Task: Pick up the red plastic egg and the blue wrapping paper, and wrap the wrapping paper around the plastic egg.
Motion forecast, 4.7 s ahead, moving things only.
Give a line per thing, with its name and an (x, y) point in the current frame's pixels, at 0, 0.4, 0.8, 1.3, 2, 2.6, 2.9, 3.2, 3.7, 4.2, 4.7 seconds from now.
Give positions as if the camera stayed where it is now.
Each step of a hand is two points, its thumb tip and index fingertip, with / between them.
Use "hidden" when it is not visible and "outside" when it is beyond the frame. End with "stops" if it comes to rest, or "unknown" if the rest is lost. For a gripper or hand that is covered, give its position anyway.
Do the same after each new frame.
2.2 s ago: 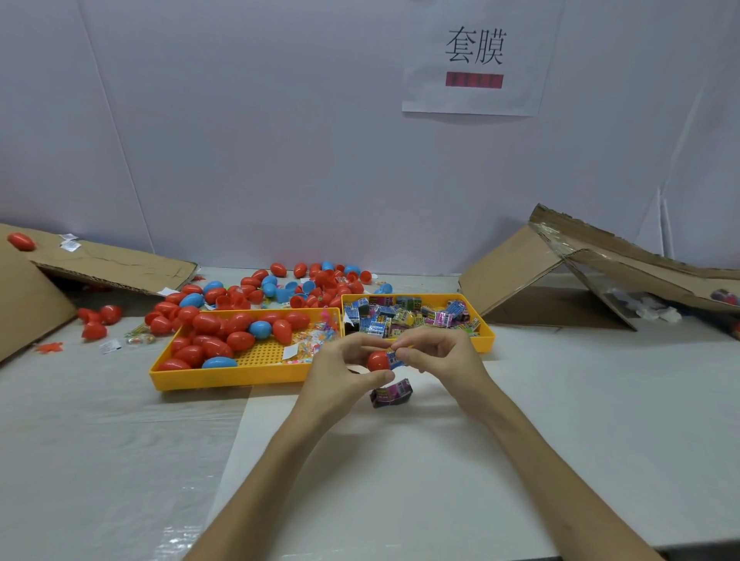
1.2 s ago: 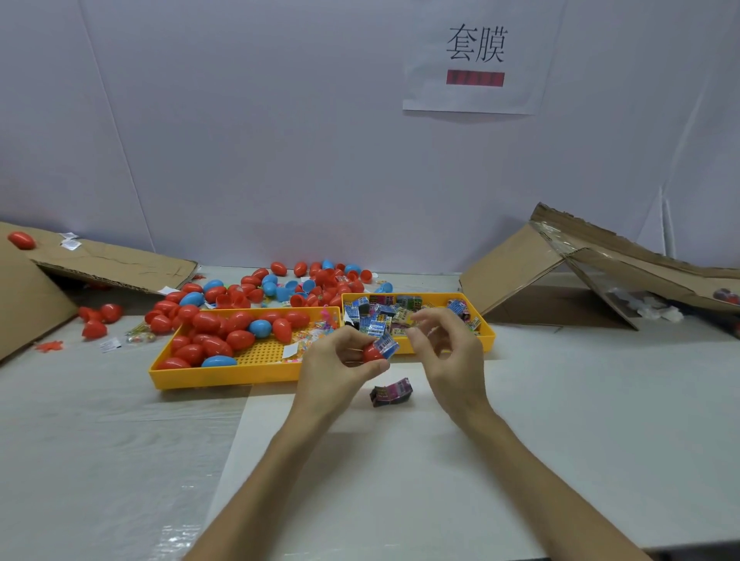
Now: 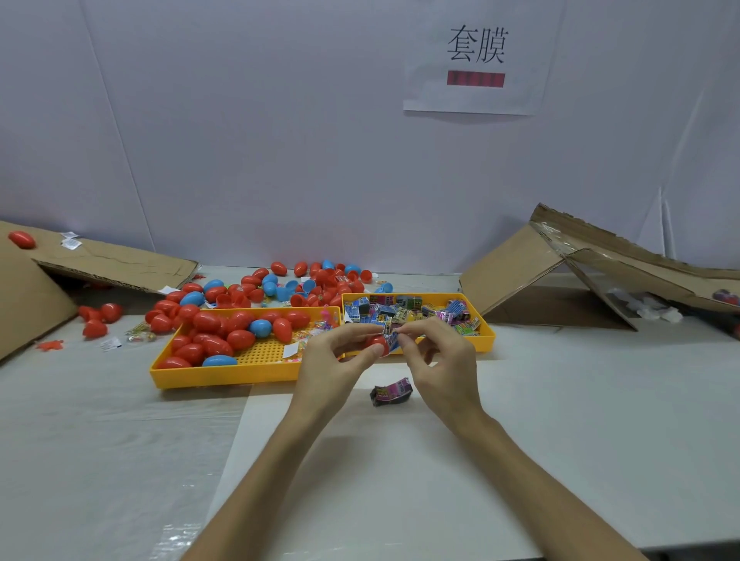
blue wrapping sleeve: (391, 338) (393, 342) (391, 342) (387, 337) (379, 330) stops
left hand: (384, 343)/(383, 325) (383, 340)/(382, 327) (383, 339)/(385, 327) (377, 336)/(382, 327) (372, 332)/(371, 323) (369, 328)/(376, 325) (370, 329)/(377, 322) (372, 331)/(378, 324) (373, 335)/(378, 325) stops
right hand: (400, 335)/(397, 332) (402, 331)/(400, 329) (400, 333)/(396, 332) (397, 337)/(402, 325) (384, 348)/(392, 331) (384, 349)/(391, 331) (385, 348)/(392, 325) stops

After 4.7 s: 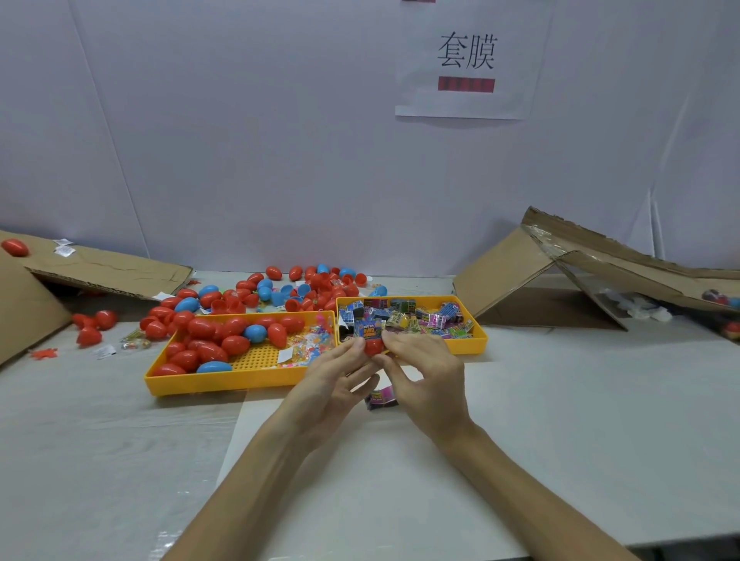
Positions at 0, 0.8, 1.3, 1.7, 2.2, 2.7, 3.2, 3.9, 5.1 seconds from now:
left hand: (370, 340)/(385, 337) (370, 341)/(380, 338) (372, 334)/(393, 338) (373, 337)/(394, 345) (372, 337)/(395, 350) (376, 339)/(392, 344) (365, 332)/(379, 330) (368, 332)/(377, 338) (393, 350)/(388, 318)
right hand: (383, 353)/(388, 334) (382, 354)/(380, 331) (379, 356)/(382, 326) (381, 356)/(386, 329) (383, 355)/(390, 333) (381, 354)/(381, 327) (380, 350)/(377, 321) (380, 349)/(378, 332) (397, 344)/(398, 348)

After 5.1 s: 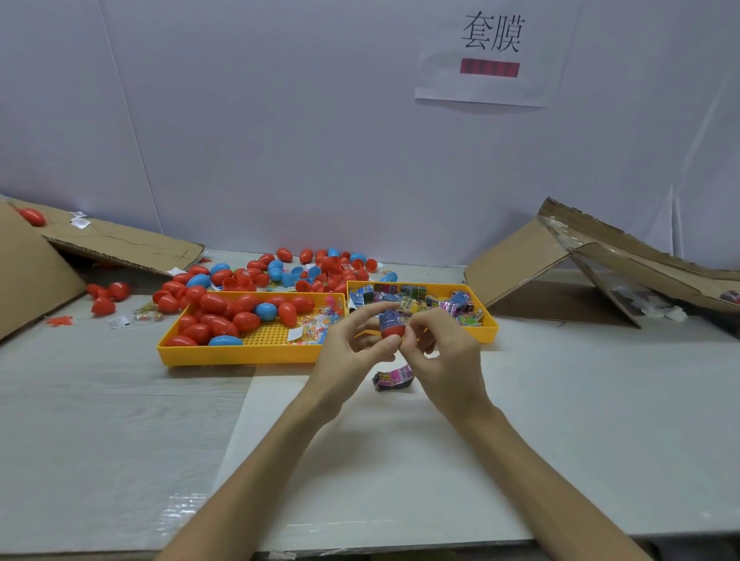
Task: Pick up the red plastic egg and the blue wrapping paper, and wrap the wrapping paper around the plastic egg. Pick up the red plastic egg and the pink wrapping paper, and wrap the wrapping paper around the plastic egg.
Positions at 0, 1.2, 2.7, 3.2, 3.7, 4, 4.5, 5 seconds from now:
red plastic egg: (393, 330) (378, 327) (588, 234) hidden hidden hidden hidden hidden
blue wrapping sleeve: (391, 319) (374, 325) (596, 233) hidden hidden hidden hidden hidden
pink wrapping sleeve: hidden hidden (400, 376) (394, 376) (414, 361) (413, 352) (404, 353) (404, 351)
left hand: (405, 332)/(402, 299) (396, 326)/(389, 308) (399, 386)/(404, 351) (398, 384)/(396, 349) (399, 385)/(398, 351) (404, 348)/(396, 330) (400, 355)/(400, 355) (405, 353)/(396, 361)
right hand: (408, 327)/(410, 330) (387, 347)/(380, 308) (529, 235)/(517, 242) (391, 363)/(410, 372) (411, 353)/(414, 360) (418, 339)/(421, 346) (401, 346)/(408, 346) (406, 344)/(396, 336)

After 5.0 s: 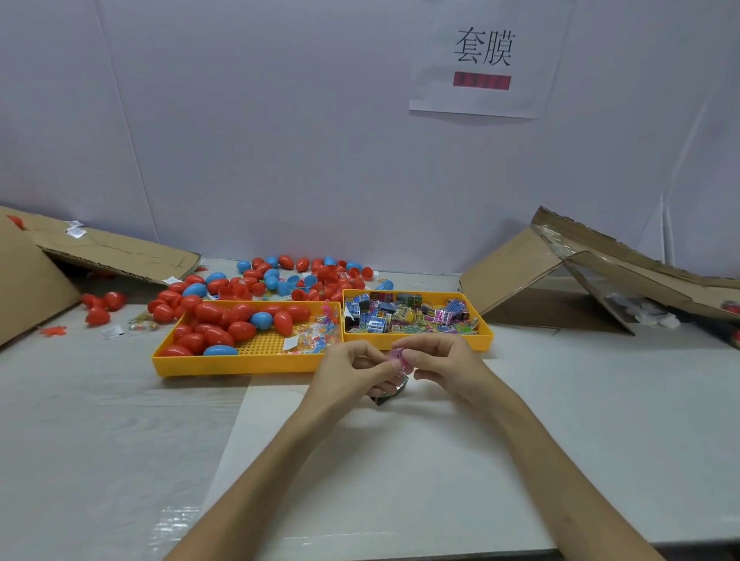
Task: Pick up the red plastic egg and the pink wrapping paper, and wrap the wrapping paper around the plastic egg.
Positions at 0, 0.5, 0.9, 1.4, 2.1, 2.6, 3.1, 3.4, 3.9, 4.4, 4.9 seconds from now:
pink wrapping sleeve: (399, 360) (398, 360) (401, 363) (392, 365) (412, 324) (411, 328) (409, 329) (407, 332) (406, 335) (409, 346) (406, 348)
red plastic egg: (283, 324) (283, 324) (283, 324) (283, 324) (299, 310) (310, 300) (388, 327) (386, 330) (386, 339) (390, 347) (390, 348)
left hand: (400, 362)/(391, 370) (386, 361)/(388, 373) (402, 362)/(391, 367) (386, 362)/(381, 356) (291, 325)/(306, 302) (321, 306)/(311, 289) (387, 326)/(391, 307) (392, 328)/(391, 311) (397, 339)/(398, 318) (408, 349)/(403, 334) (403, 355)/(403, 332)
right hand: (401, 353)/(391, 345) (401, 352)/(404, 341) (404, 355)/(405, 347) (398, 361)/(398, 352) (428, 332)/(416, 309) (430, 333)/(418, 313) (433, 327)/(414, 312) (434, 324)/(414, 313) (422, 331)/(409, 313) (410, 337)/(405, 326) (407, 343)/(404, 336)

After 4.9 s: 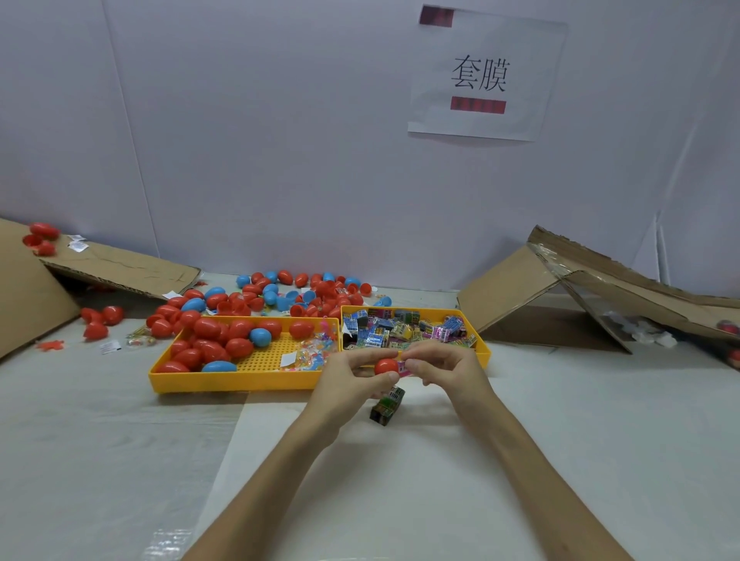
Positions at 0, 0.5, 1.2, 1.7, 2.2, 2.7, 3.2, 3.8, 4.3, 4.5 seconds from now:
pink wrapping sleeve: (404, 367) (400, 370) (393, 353) (386, 341) stops
red plastic egg: (387, 367) (386, 370) (381, 360) (384, 355) (389, 354) stops
left hand: (401, 374)/(400, 350) (403, 375)/(399, 357) (395, 357)/(386, 347) (386, 347)/(381, 337) (379, 342)/(388, 341) (380, 341)/(389, 338) (386, 347)/(395, 344) (387, 348)/(399, 348) stops
right hand: (405, 362)/(402, 354) (401, 365)/(397, 359) (412, 354)/(416, 344) (374, 375)/(393, 341) (385, 364)/(396, 341) (387, 361)/(401, 330) (392, 363)/(400, 337) stops

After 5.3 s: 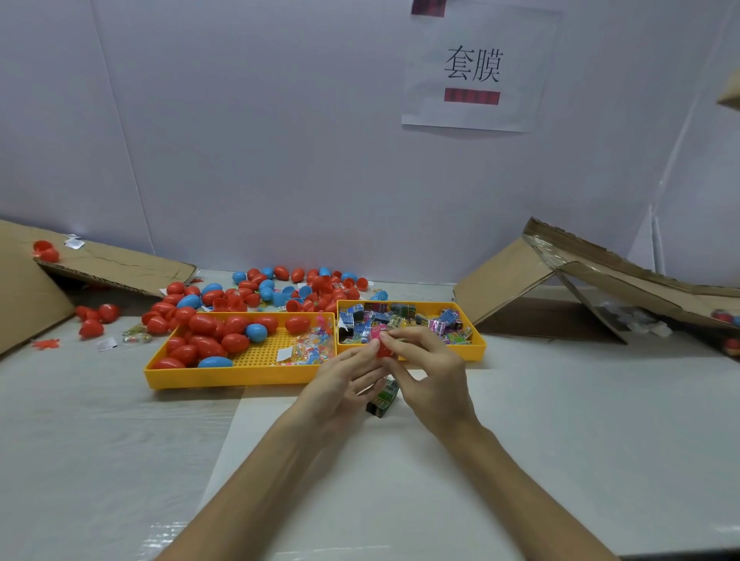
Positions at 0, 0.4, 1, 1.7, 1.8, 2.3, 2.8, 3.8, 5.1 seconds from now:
pink wrapping sleeve: (380, 337) (383, 336) (384, 334) (377, 336) (377, 336) (378, 340) (383, 341) (384, 341) (397, 346)
left hand: (382, 340)/(389, 344) (384, 343)/(389, 344) (383, 338)/(402, 344) (378, 334)/(387, 328) (380, 337)/(388, 330) (377, 339)/(392, 338) (379, 340)/(384, 324) (391, 353)/(388, 329) (394, 348)/(401, 330)
right hand: (390, 354)/(387, 327) (390, 354)/(389, 327) (394, 350)/(398, 325) (386, 357)/(389, 332) (388, 357)/(388, 333) (396, 347)/(394, 339) (399, 347)/(397, 345) (398, 348)/(395, 351) (408, 339)/(403, 338)

